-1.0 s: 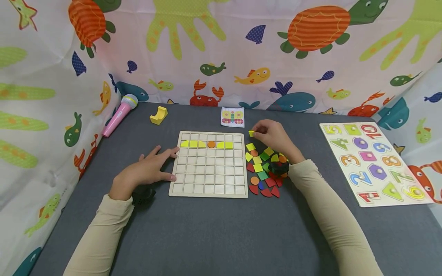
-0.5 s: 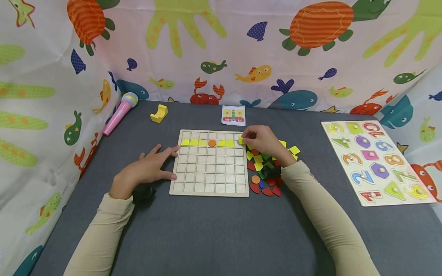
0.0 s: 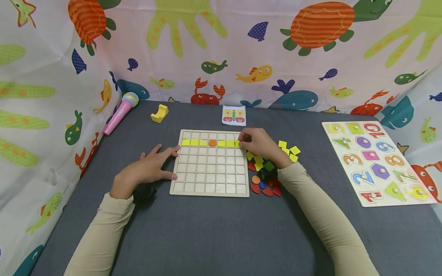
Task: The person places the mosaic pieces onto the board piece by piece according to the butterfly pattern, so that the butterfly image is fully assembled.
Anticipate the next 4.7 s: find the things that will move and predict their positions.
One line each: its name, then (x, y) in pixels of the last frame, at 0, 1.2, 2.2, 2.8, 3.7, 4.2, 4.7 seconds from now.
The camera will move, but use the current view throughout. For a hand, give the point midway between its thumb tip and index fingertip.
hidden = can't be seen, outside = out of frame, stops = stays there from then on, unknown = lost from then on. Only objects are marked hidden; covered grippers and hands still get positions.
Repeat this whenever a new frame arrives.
yellow square tile: hidden (250, 145) (244, 137) (213, 142) (185, 147) stops
right hand: (240, 143) (251, 144) (247, 136) (218, 139) (189, 145) stops

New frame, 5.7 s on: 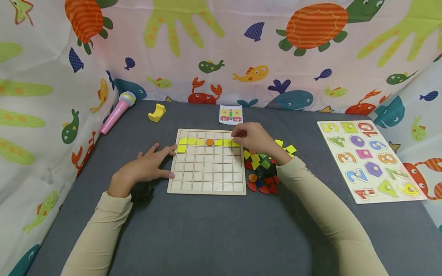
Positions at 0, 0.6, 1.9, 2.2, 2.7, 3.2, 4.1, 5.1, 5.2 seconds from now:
orange round tile: (252, 151) (252, 151) (224, 131) (209, 132) (195, 141) (190, 148) stops
right hand: (234, 139) (250, 149) (227, 130) (212, 131) (197, 140) (192, 147) (197, 146) (248, 142) (253, 142)

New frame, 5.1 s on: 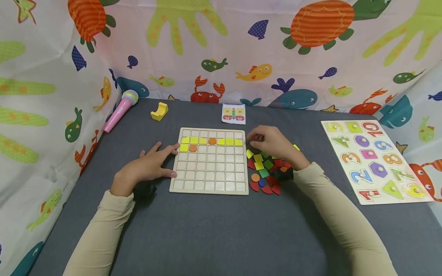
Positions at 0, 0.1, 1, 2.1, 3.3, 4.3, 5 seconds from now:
yellow square tile: hidden hidden (270, 147) (243, 133) (205, 145) (201, 148) (202, 148)
right hand: (251, 142) (256, 142) (270, 147) (246, 131) (207, 144) (203, 147) (212, 146)

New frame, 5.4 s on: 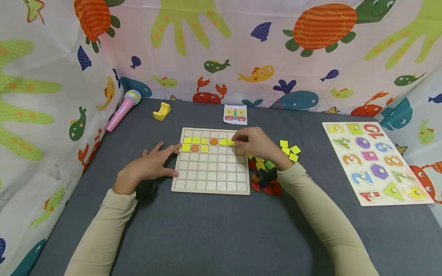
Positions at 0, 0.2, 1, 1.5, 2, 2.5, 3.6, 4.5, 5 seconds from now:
green square tile: (266, 154) (266, 154) (266, 154) (266, 153) (265, 146) (254, 136) (216, 145) (212, 148) (213, 149)
right hand: (235, 142) (245, 142) (266, 151) (267, 153) (267, 145) (258, 135) (220, 144) (215, 149) (227, 147)

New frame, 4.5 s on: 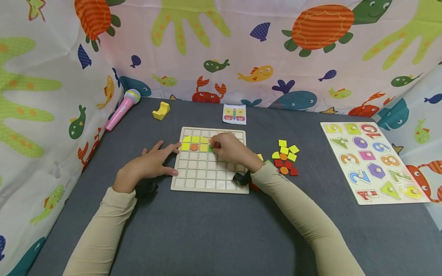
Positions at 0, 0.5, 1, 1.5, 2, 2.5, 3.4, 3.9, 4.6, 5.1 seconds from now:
yellow square tile: (282, 143) (282, 143) (282, 143) (282, 143) (282, 143) (284, 141) (252, 135) (232, 141) (222, 147) (221, 148)
right hand: (214, 149) (226, 146) (253, 142) (276, 137) (282, 141) (284, 140) (256, 134) (236, 139) (224, 146) (224, 146)

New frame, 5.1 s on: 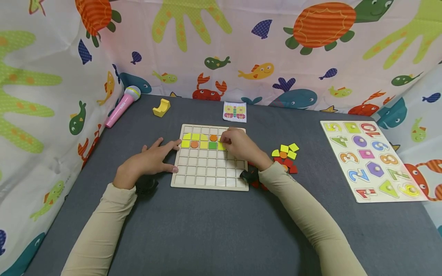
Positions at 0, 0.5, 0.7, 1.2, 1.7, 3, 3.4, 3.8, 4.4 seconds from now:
orange round tile: (283, 155) (283, 155) (283, 155) (283, 155) (284, 154) (277, 146) (258, 143) (242, 145) (231, 146)
right hand: (224, 144) (228, 145) (238, 143) (266, 145) (281, 150) (277, 145) (258, 142) (243, 144) (232, 145)

